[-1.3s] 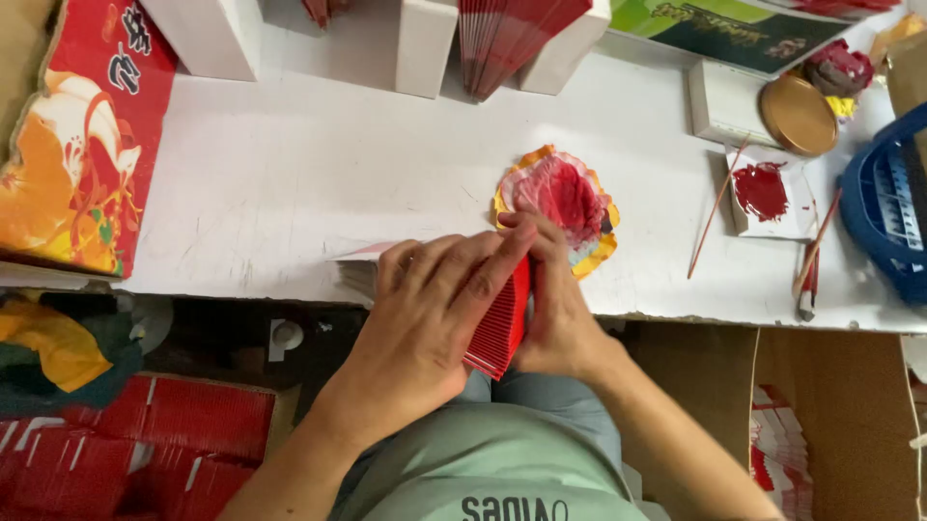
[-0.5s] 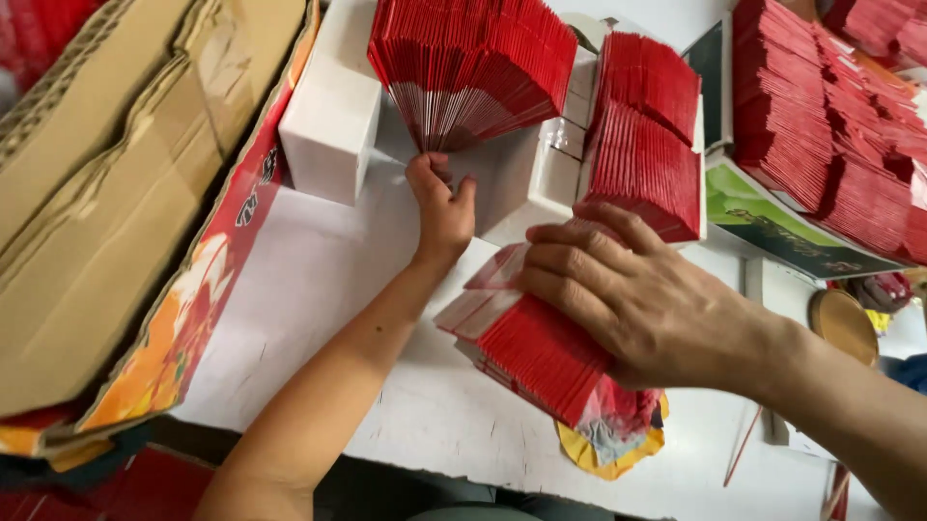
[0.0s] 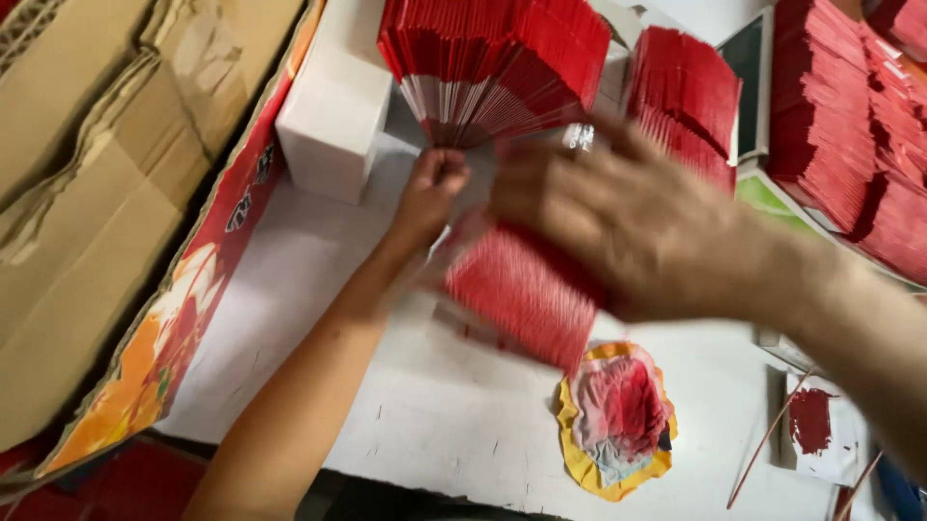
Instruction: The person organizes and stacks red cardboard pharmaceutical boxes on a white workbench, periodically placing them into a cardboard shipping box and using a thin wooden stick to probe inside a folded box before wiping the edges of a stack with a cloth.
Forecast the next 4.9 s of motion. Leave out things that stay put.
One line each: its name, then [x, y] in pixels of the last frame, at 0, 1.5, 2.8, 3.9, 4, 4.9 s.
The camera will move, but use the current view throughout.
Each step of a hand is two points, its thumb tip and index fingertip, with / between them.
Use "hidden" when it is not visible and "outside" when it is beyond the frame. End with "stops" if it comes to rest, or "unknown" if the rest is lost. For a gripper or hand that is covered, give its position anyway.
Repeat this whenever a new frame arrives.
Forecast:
stack of red folded boxes: [519, 289] [438, 170] [445, 149] stops
fanned stack of red folded boxes: [490, 61] [477, 10] [477, 10] outside outside outside
white divider block: hidden hidden [594, 176] [557, 109] stops
left hand: [465, 166]/[453, 152] [468, 241]/[346, 167] [489, 221]/[325, 163] [456, 216]/[322, 163] stops
right hand: [552, 238]/[490, 199] [528, 170]/[464, 82] [479, 278]/[474, 267] [361, 7]/outside [351, 17]/outside outside

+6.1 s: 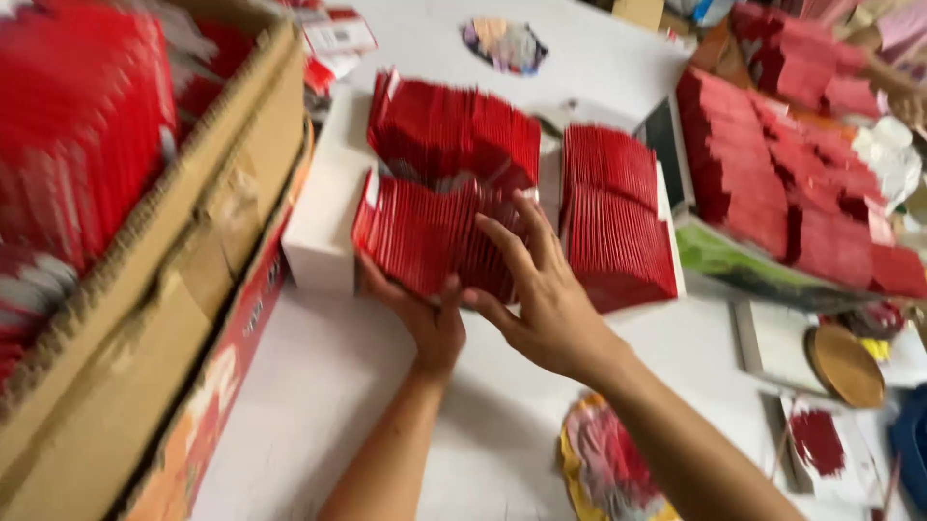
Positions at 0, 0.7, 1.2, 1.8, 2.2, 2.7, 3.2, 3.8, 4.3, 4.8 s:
stack of red folded boxes: [435, 239] [419, 240] [425, 230] [399, 240] [404, 228] [402, 214] [443, 233] [441, 233] stops
white divider block: [549, 188] [549, 188] [549, 188] [549, 188] [549, 188] [549, 188] [549, 188] [529, 247] [517, 247] [512, 244]
left hand: [456, 285]/[357, 255] [388, 276]/[357, 257] [414, 271]/[366, 239] [381, 270]/[319, 232] [385, 262]/[317, 224] [412, 230]/[349, 201] [476, 287]/[378, 227] [480, 278]/[379, 229] stops
right hand: [463, 301]/[483, 218] [436, 265]/[445, 201] [457, 247]/[461, 207] [433, 342]/[432, 241] [441, 306]/[412, 251] [405, 258]/[395, 218] [489, 276]/[493, 242] [474, 295]/[501, 283] [460, 291]/[498, 273] [464, 293]/[499, 274]

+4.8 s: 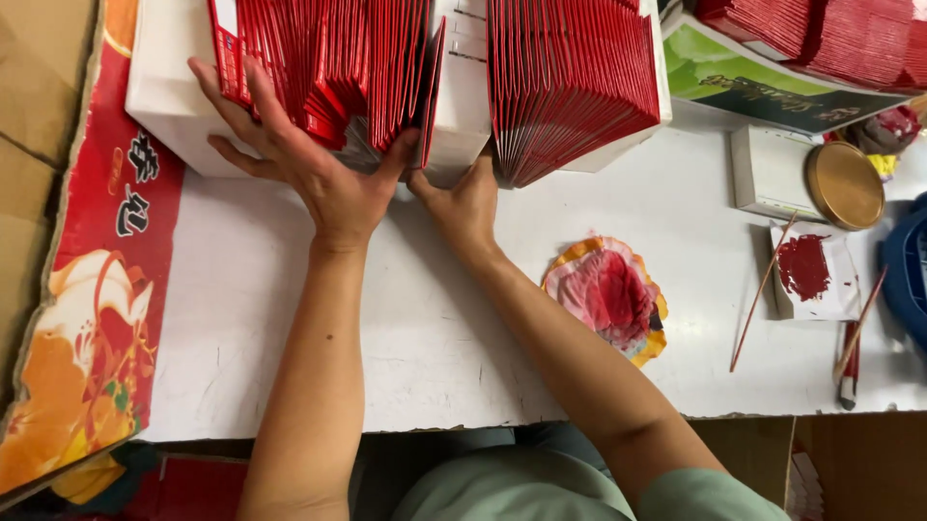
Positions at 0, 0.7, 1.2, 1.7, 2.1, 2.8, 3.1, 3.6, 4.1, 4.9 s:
stack of red folded boxes: [330, 75] [318, 62] [320, 67] [306, 60] [303, 46] [331, 58] [327, 71] [419, 117] hidden hidden
white divider block: [461, 94] [426, 163] [426, 163] [426, 163] [426, 163] [426, 163] [426, 163] [426, 163] hidden hidden
stack of red and white flat boxes: hidden hidden hidden hidden hidden hidden hidden hidden [814, 449] [663, 422]
left hand: [415, 140]/[259, 91] [388, 134]/[254, 63] [325, 113]/[220, 65] [350, 131]/[218, 66] [318, 86]/[284, 35] [312, 44]/[283, 13] [324, 121]/[279, 31] [421, 324]/[368, 227] outside outside/[829, 520]
right hand: [413, 171]/[457, 141] [389, 161]/[375, 89] [380, 115]/[379, 36] [384, 124]/[372, 20] [347, 158]/[322, 20] [367, 121]/outside [384, 135]/outside [505, 280]/[554, 171] outside/[742, 500] [737, 367]/[719, 357]

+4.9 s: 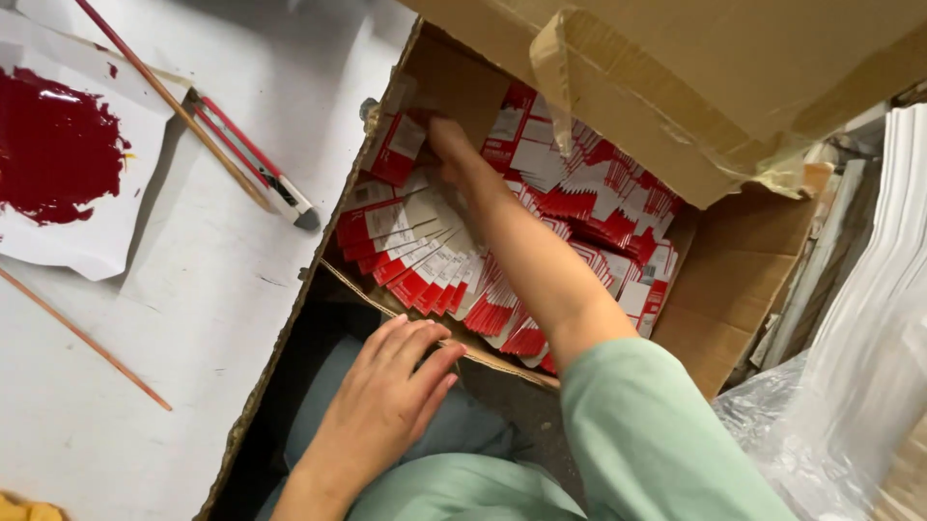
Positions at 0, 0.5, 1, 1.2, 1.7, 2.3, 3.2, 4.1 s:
stack of red and white flat boxes: [413, 239] [413, 218] [422, 206] [450, 207] [444, 208] [436, 193] [491, 193] outside
left hand: [451, 380]/[456, 346] [439, 342]/[445, 305] [457, 280]/[457, 245] [448, 189]/[440, 159] [416, 164]/[398, 103] [415, 211]/[404, 132] [489, 220]/[484, 204] outside
right hand: [411, 116]/[396, 117] [441, 146]/[432, 143] [505, 168]/[487, 177] [526, 177]/[499, 188] [510, 193]/[494, 194] [480, 222]/[473, 204] [503, 211]/[469, 219] outside

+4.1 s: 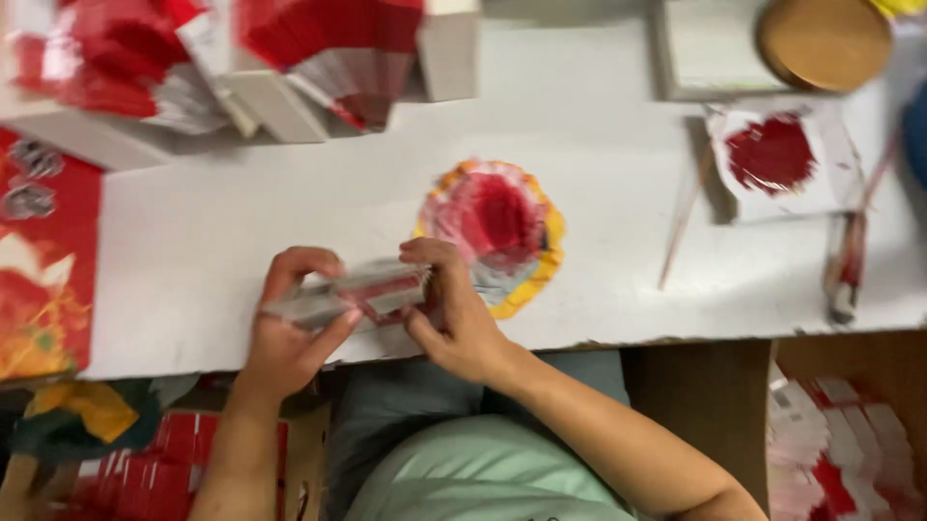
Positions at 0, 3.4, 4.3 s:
stack of red and white flat boxes: [359, 294] hidden [446, 255]
small bundle of red and white flat boxes: hidden [796, 372] [805, 328]
left hand: [371, 322]/[347, 278] [723, 312]/[704, 251] [396, 269]/[370, 233]
right hand: [420, 313]/[421, 263] [865, 344]/[847, 353] [863, 396]/[901, 349]

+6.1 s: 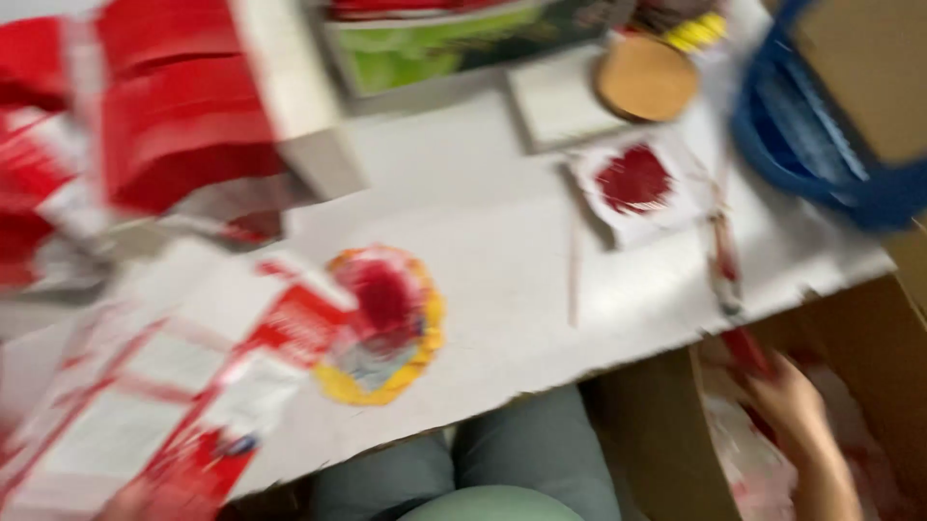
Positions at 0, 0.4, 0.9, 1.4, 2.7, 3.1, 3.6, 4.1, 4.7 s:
stack of red and white flat boxes: hidden [118, 417] outside [100, 461] [225, 427] [165, 465] [260, 457] [337, 452] [372, 445]
thin bundle of red and white flat boxes: [746, 355] [609, 372] hidden hidden hidden hidden hidden hidden hidden
red-stained yellow cloth: [380, 321] [380, 321] [380, 321] [380, 321] [410, 282] [467, 241] [260, 400] [365, 298] [402, 313]
right hand: [723, 358]/[743, 344] [537, 492]/[546, 382] outside/[72, 474] [201, 327]/[182, 346] [397, 289]/[412, 259] [412, 273]/[398, 221] outside/[126, 505] [233, 320]/[251, 290] [277, 318]/[242, 320]

